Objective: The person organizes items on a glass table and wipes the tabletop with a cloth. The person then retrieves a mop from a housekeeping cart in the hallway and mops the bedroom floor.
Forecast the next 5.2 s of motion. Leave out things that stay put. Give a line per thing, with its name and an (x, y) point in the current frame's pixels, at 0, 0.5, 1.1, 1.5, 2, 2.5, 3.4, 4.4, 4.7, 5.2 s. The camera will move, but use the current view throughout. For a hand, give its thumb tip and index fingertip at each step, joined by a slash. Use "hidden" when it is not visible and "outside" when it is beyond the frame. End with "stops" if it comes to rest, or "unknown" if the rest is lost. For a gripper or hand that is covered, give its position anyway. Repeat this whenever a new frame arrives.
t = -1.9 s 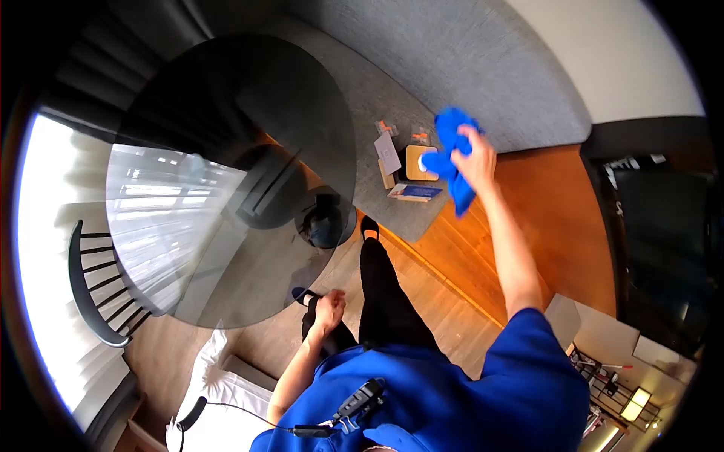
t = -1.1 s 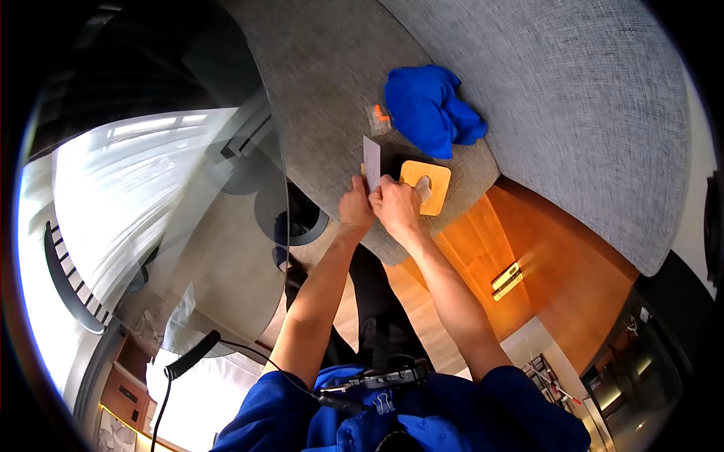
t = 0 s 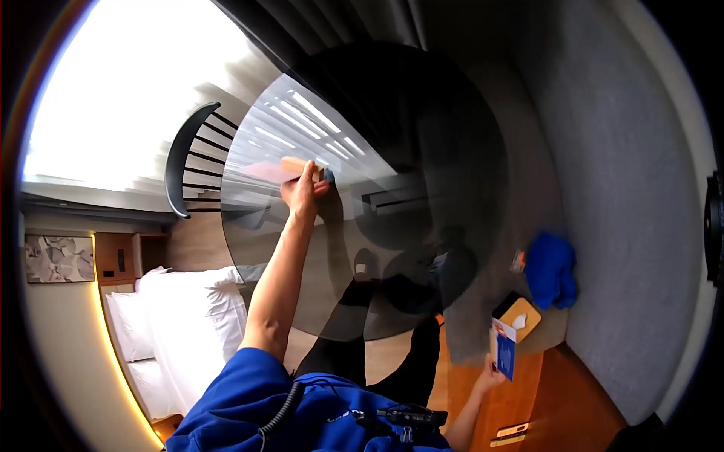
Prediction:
pink sign card with wooden base: (277, 171) (256, 98) (270, 88) (280, 92) stops
blue sign card with wooden base: (503, 349) (386, 131) (321, 62) (323, 71) stops
tissue box with wooden lid: (519, 320) (519, 320) (519, 320) (519, 320) (519, 320) (523, 313) (374, 56) stops
clear packet of orange earplugs: (518, 261) (518, 261) (518, 261) (518, 261) (518, 261) (518, 261) hidden (525, 257) (522, 286) (324, 124)
clear packet of orange earplugs: hidden hidden hidden hidden hidden hidden hidden (534, 281) (514, 308) (411, 165)
left hand: (312, 161)/(310, 170) (287, 96)/(278, 109) (271, 103)/(266, 91) (276, 107)/(275, 97) (266, 120)/(258, 108) (405, 264)/(405, 261) (320, 220)/(318, 217) (523, 258)/(514, 258) (515, 292)/(514, 296) (329, 137)/(334, 137)
right hand: (491, 354)/(499, 353) (407, 165)/(423, 167) (348, 84)/(354, 77) (350, 87)/(357, 77) (352, 100)/(371, 70) (500, 310)/(539, 315) (388, 74)/(382, 23) (538, 281)/(553, 286) (521, 311)/(528, 314) (413, 169)/(433, 157)

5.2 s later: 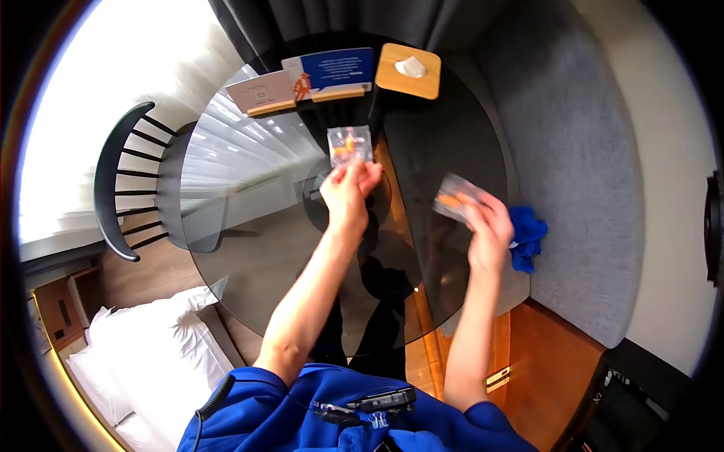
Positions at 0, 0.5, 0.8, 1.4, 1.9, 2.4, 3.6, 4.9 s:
blue cleaning cloth: (525, 236) (525, 236) (519, 227) (424, 362) (264, 366) (320, 275) (245, 203) (241, 256)
clear packet of orange earplugs: (350, 145) (317, 122) stops
clear packet of orange earplugs: (457, 199) (353, 115) stops
left hand: (360, 162)/(363, 162) (330, 137)/(333, 147) (354, 249)/(360, 259) (409, 391)/(423, 360) (247, 377)/(254, 360) (196, 300)/(199, 293) (197, 252)/(193, 251) (196, 249)/(196, 247)
right hand: (470, 208)/(480, 194) (421, 156)/(433, 149) (518, 245)/(537, 230) (438, 375)/(430, 354) (243, 395)/(241, 369) (293, 249)/(303, 222) (209, 149)/(221, 130) (219, 233)/(238, 215)

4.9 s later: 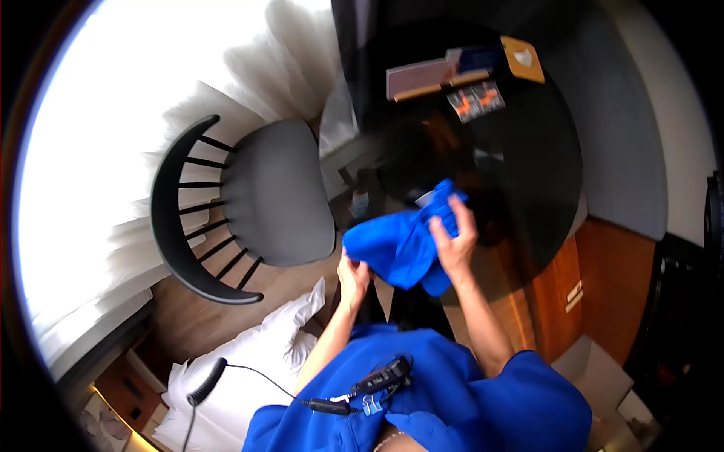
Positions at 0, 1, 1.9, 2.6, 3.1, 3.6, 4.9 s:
blue cleaning cloth: (405, 243) (448, 382) (540, 411) (539, 434) outside (545, 451) outside
left hand: (366, 253)/(362, 252) (422, 353)/(420, 350) (508, 389)/(529, 380) (547, 434)/(543, 437) (538, 442)/(537, 442) outside/(547, 449) outside
right hand: (436, 220)/(452, 198) (460, 385)/(455, 388) (543, 421)/(547, 414) (532, 431)/(536, 428) outside outside/(546, 451) outside

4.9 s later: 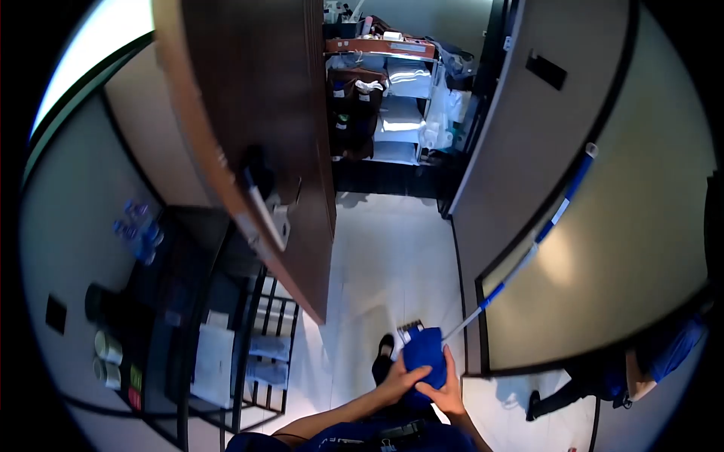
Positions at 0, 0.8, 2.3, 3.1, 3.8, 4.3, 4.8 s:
blue cleaning cloth: (424, 357) (385, 112) (341, 76) hidden hidden hidden hidden
blue cleaning cloth: (338, 85) (338, 85) (338, 85) (346, 84) (345, 82) (358, 166) (387, 309)
left hand: (429, 367)/(420, 344) (359, 107)/(357, 105) (332, 71)/(334, 77) (344, 81)/(342, 78) (332, 74)/(333, 74) (366, 161)/(354, 165) (404, 317)/(396, 327)
right hand: (418, 386)/(442, 350) (385, 114)/(389, 109) (339, 73)/(341, 74) (329, 78)/(329, 79) (351, 74)/(342, 76) (331, 147)/(330, 155) (368, 320)/(371, 327)

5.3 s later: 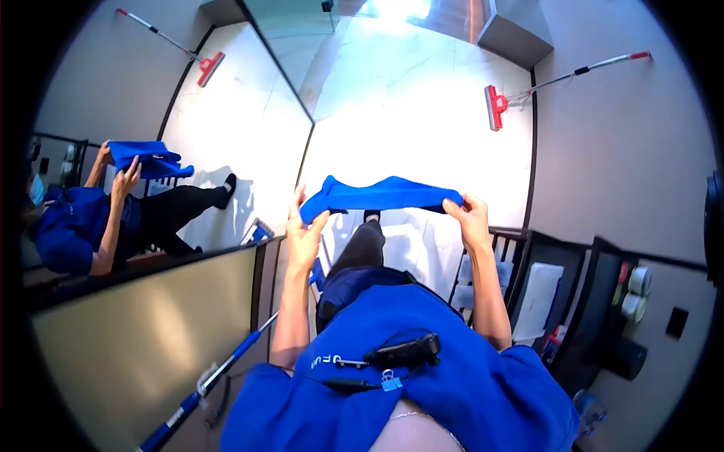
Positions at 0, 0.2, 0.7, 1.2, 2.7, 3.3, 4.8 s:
blue cleaning cloth: (379, 195) (422, 75) outside outside outside outside outside
left hand: (325, 208)/(319, 195) (331, 47)/(348, 50) outside outside outside stops
right hand: (443, 202)/(446, 197) (513, 49)/(492, 41) outside outside outside outside outside

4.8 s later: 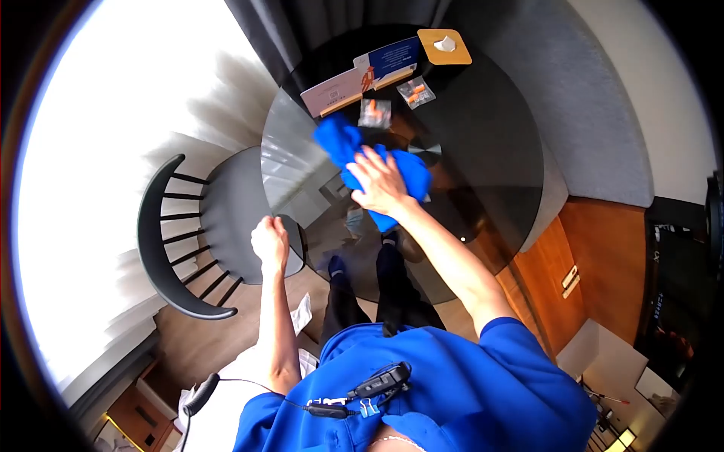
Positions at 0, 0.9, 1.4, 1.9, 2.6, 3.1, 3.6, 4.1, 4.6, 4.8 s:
blue cleaning cloth: (373, 167) (381, 157) (306, 94) (291, 158) (316, 86) (375, 166) (362, 128) (397, 188) stops
pink sign card with wooden base: (333, 93) (277, 143) (226, 235) (218, 243) (221, 256) (300, 106) (286, 96) (319, 91) stops
clear packet of orange earplugs: (374, 113) (374, 113) (374, 113) (374, 113) (374, 113) (374, 113) (374, 113) (374, 113) (401, 108) (383, 97)
clear packet of orange earplugs: (415, 93) (415, 93) (415, 93) (415, 93) (415, 93) (415, 93) (415, 93) (415, 93) (431, 100) (413, 92)
left hand: (281, 214)/(274, 222) (283, 163)/(269, 163) (246, 245)/(235, 243) (240, 251)/(230, 251) (241, 261)/(228, 260) (301, 126)/(291, 121) (295, 111)/(284, 106) (335, 120)/(323, 118) (409, 124)/(412, 114) (393, 110)/(392, 97)
right hand: (359, 190)/(354, 165) (359, 176)/(360, 145) (281, 95)/(286, 73) (283, 166)/(275, 152) (291, 96)/(292, 80) (361, 185)/(352, 163) (338, 136)/(344, 109) (434, 125)/(434, 109) (433, 113)/(431, 96) (415, 107)/(415, 88)

